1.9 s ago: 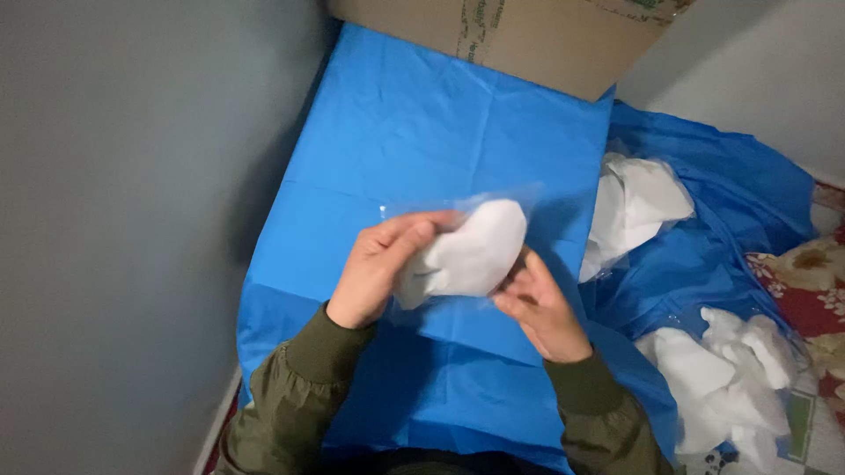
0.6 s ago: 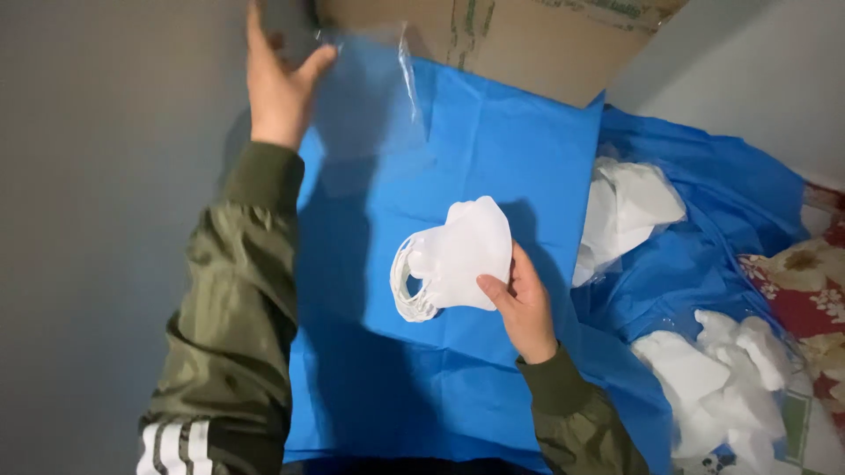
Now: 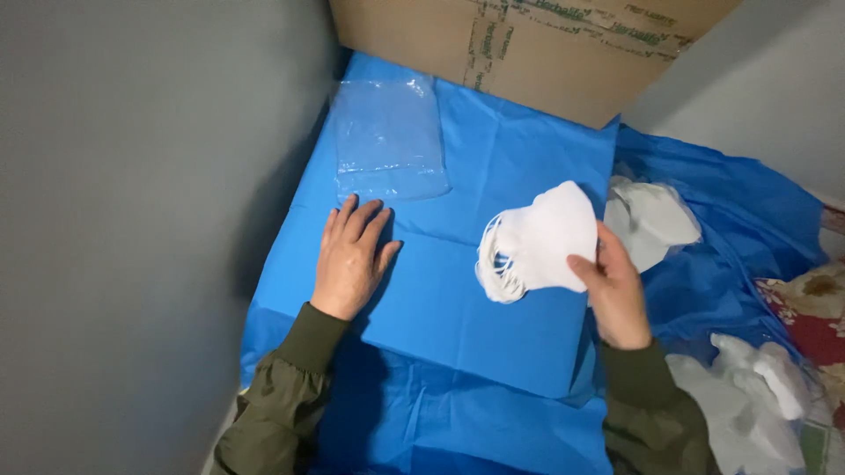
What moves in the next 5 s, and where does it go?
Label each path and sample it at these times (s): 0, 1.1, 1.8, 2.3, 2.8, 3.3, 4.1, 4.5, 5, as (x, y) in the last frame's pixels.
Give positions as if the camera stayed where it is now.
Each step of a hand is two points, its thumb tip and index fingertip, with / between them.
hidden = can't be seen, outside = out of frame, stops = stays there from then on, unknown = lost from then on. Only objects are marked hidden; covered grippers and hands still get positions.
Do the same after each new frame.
stack of white face masks: (545, 240) (559, 198) stops
white face mask: hidden hidden hidden (565, 180) (475, 244) (455, 254) stops
left hand: (400, 244)/(389, 213) (388, 232)/(372, 203) (384, 231)/(372, 204) (383, 232)/(373, 204) (455, 276)/(432, 218) (394, 254)/(404, 247) (404, 264)/(403, 249) stops
right hand: (570, 252)/(593, 219) (596, 196)/(608, 175) (591, 196)/(604, 183) (590, 199)/(599, 192) (511, 260)/(529, 234) (480, 275)/(484, 254) (588, 206)/(611, 180) (581, 207)/(607, 183) (586, 206)/(593, 198)

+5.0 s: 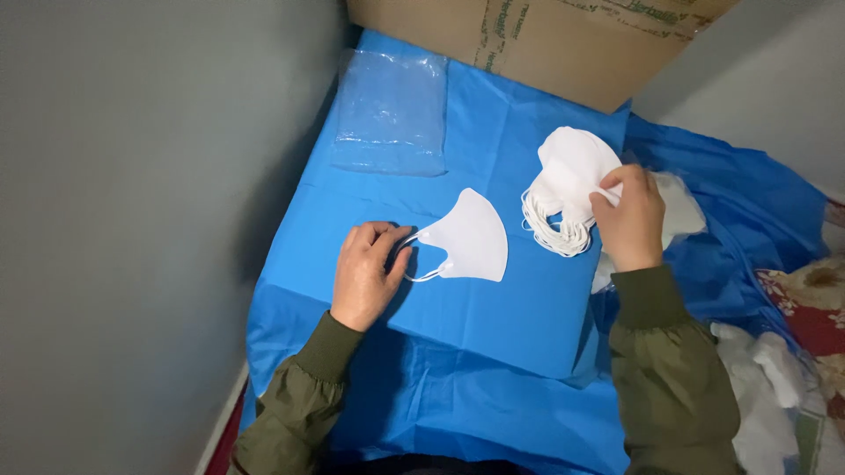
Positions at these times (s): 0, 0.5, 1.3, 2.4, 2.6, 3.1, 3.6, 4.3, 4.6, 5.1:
white face mask: (580, 169) (586, 172) (521, 215) (466, 235) (466, 234) (467, 236) (467, 236) (467, 236) hidden hidden
white face mask: hidden hidden hidden hidden hidden hidden (588, 172) (518, 229) (481, 232) (464, 236)
left hand: (407, 247)/(407, 234) (407, 248)/(407, 233) (465, 264)/(436, 199) (397, 235)/(407, 228) (396, 236)/(406, 228) (410, 242)/(408, 225) (408, 242)/(409, 228) (447, 261)/(420, 194) (412, 239)/(413, 211) (400, 245)/(404, 225)
right hand: (594, 194)/(601, 186) (596, 203)/(623, 175) (537, 246)/(576, 197) (491, 260)/(493, 238) (486, 261)/(493, 238) (595, 197)/(628, 172) (591, 196)/(624, 175) (567, 242)/(560, 233) (514, 251)/(526, 210) (495, 252)/(492, 224)

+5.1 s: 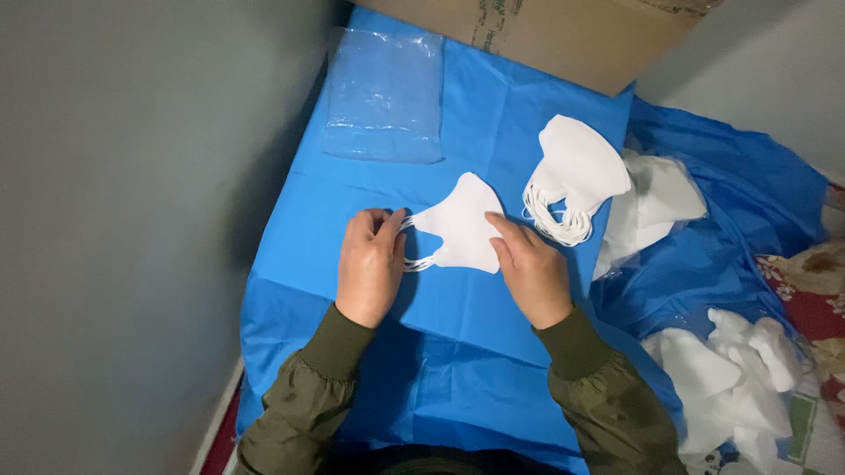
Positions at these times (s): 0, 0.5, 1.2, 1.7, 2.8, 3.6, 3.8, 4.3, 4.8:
white face mask: hidden hidden (581, 160) (584, 161) (469, 225) stops
right hand: (493, 240)/(490, 212) (581, 191)/(587, 172) (595, 174)/(615, 159) (598, 179)/(620, 151) (501, 237)/(501, 208) (601, 189)/(609, 169) (602, 177)/(631, 156) (598, 176)/(619, 160) (607, 173)/(629, 148)

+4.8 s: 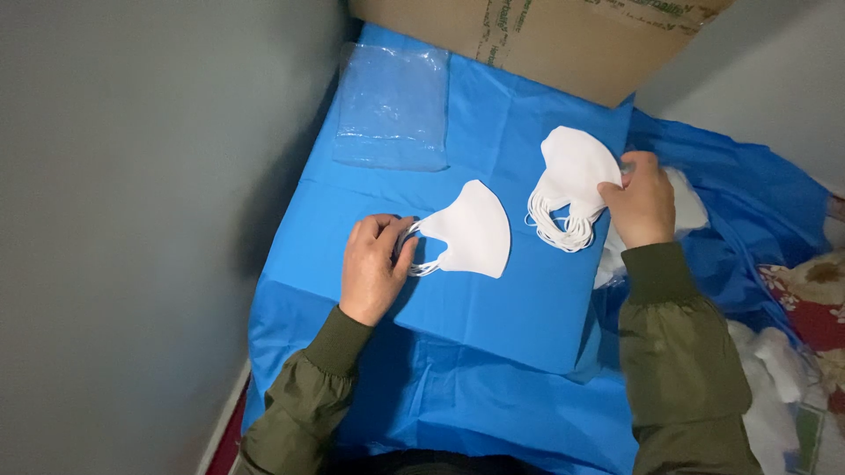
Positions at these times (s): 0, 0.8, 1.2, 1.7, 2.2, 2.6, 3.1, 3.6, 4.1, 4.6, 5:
white face mask: (581, 168) (503, 219) (475, 228) (469, 231) (471, 231) (471, 231) (471, 231) (471, 231) (471, 231) hidden hidden
white face mask: hidden hidden hidden hidden hidden hidden (580, 167) (579, 173) (481, 214) (469, 220) (469, 221)
left hand: (413, 236)/(409, 222) (452, 263)/(430, 200) (407, 235)/(412, 208) (408, 241)/(410, 220) (415, 239)/(408, 218) (413, 239)/(409, 221) (412, 240)/(408, 222) (414, 241)/(410, 216) (461, 263)/(430, 194) (407, 230)/(411, 205) (407, 239)/(409, 217)
right hand: (607, 183)/(628, 159) (538, 248)/(544, 216) (507, 258)/(519, 220) (493, 259)/(493, 233) (597, 189)/(625, 168) (593, 191)/(618, 169) (595, 192)/(620, 168) (615, 187)/(612, 201) (532, 250)/(529, 226) (500, 259)/(512, 221) (495, 260)/(497, 232)

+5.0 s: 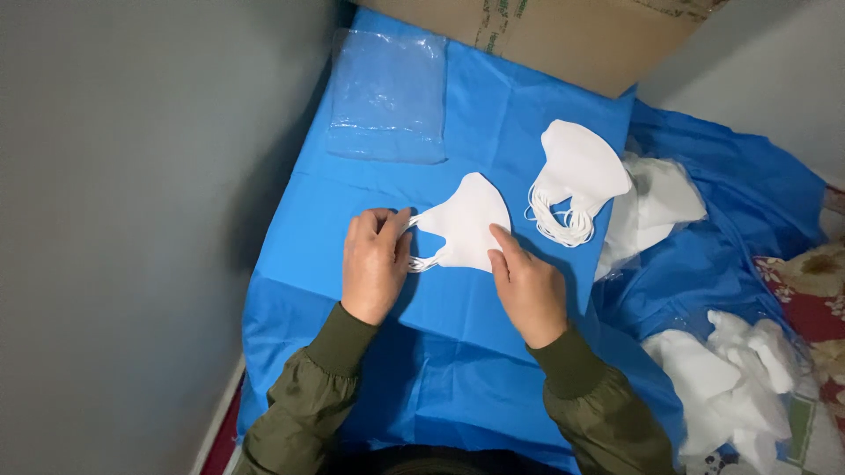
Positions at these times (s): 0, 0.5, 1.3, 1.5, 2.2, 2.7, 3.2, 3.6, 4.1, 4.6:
white face mask: hidden hidden (580, 159) (586, 160) (579, 182) (495, 231) (473, 227) stops
left hand: (402, 235)/(404, 213) (413, 230)/(404, 210) (410, 232)/(405, 212) (410, 233)/(404, 213) (420, 238)/(402, 199) (416, 240)/(413, 205) (401, 233)/(405, 208) (404, 236)/(404, 213) (417, 233)/(404, 209) (414, 233)/(404, 209)
right hand: (492, 256)/(494, 228) (596, 186)/(619, 160) (596, 182)/(612, 173) (597, 181)/(622, 157) (623, 197)/(623, 184) (531, 246)/(544, 201) (508, 245)/(506, 215) (499, 246)/(494, 221) (596, 185)/(624, 160) (594, 186)/(610, 181)

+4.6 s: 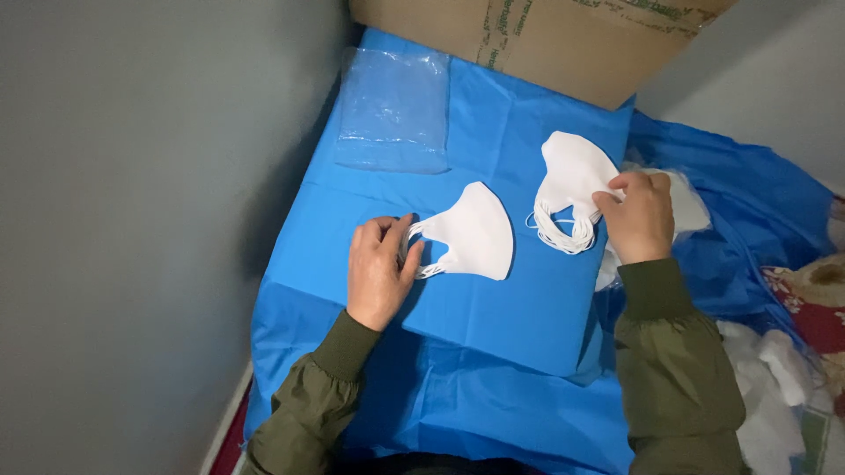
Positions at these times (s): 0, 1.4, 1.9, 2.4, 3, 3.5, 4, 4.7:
white face mask: (581, 173) (489, 243) (479, 233) stops
white face mask: hidden hidden hidden hidden hidden (580, 172) (582, 172) (492, 229)
left hand: (419, 242)/(409, 219) (433, 245)/(441, 231) (411, 232)/(414, 213) (411, 247)/(410, 220) (423, 241)/(408, 217) (421, 240)/(409, 217) (421, 242)/(409, 218) (455, 256)/(454, 231)
right hand: (596, 197)/(612, 191) (503, 273)/(520, 244) (512, 248)/(503, 234) (504, 251)/(500, 233) (598, 195)/(614, 173) (597, 193)/(609, 188) (607, 196)/(617, 195) (514, 260)/(527, 256)

